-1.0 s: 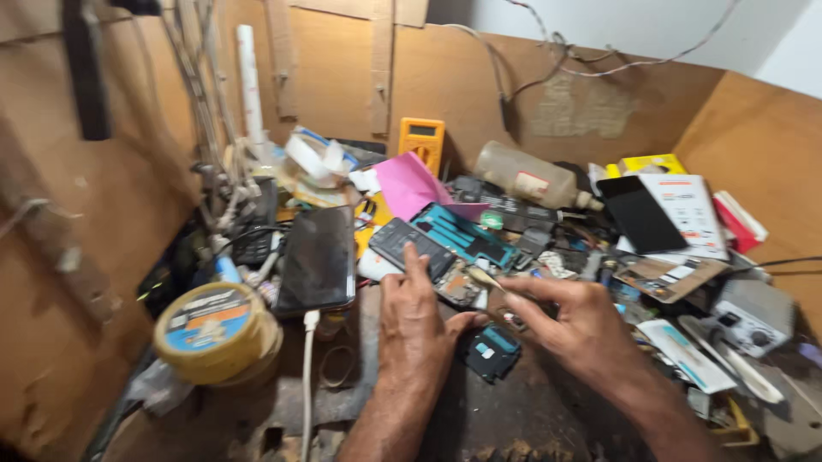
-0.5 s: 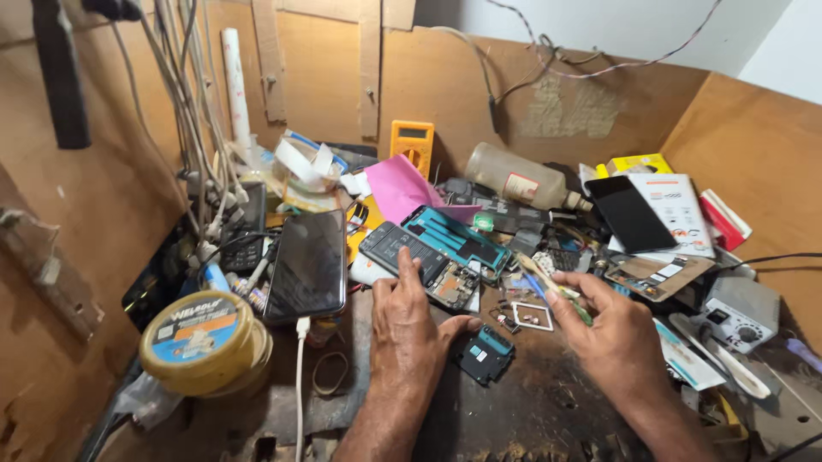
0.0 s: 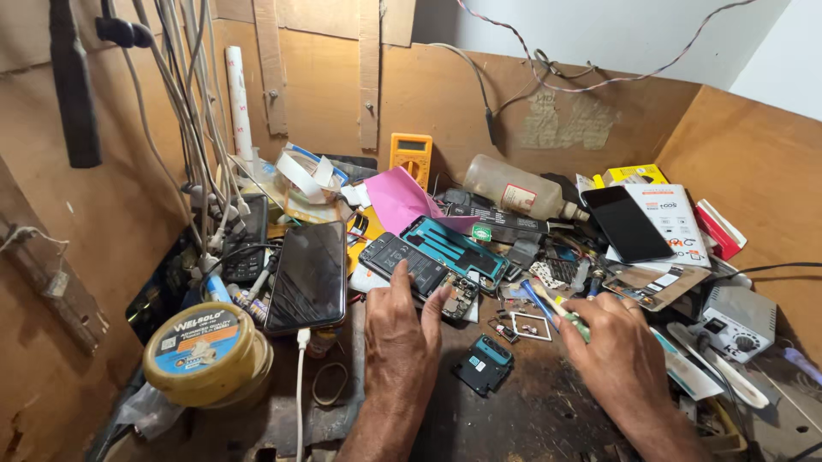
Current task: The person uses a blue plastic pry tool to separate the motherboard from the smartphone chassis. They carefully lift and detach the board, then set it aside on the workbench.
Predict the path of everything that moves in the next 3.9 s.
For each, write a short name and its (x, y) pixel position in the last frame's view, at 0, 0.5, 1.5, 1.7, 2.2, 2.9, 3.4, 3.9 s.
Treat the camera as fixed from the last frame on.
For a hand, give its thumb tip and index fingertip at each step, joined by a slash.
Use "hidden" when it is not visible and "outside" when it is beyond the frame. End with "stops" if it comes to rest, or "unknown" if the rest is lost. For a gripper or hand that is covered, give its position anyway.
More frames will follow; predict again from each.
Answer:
pale green toothbrush: (569, 318) (571, 322) hidden hidden hidden (581, 334) stops
black smartphone in a case: (308, 275) (308, 275) (308, 275) (308, 275) (308, 275) (312, 260) (338, 240) (188, 373)
white charging cable: (299, 391) (299, 391) (299, 391) (299, 391) (299, 391) (299, 391) (265, 443) hidden
left hand: (446, 290)/(401, 263) (432, 302)/(413, 270) (432, 308)/(436, 295) (446, 307)/(449, 294) (390, 255)/(348, 227) (354, 294)/(280, 253) (365, 264)/(331, 267) (230, 443)/(167, 320)
right hand: (559, 320)/(570, 308) (557, 325)/(576, 311) (491, 279)/(492, 266) (486, 282)/(488, 271) (486, 279)/(488, 271) (483, 274)/(486, 268) stops

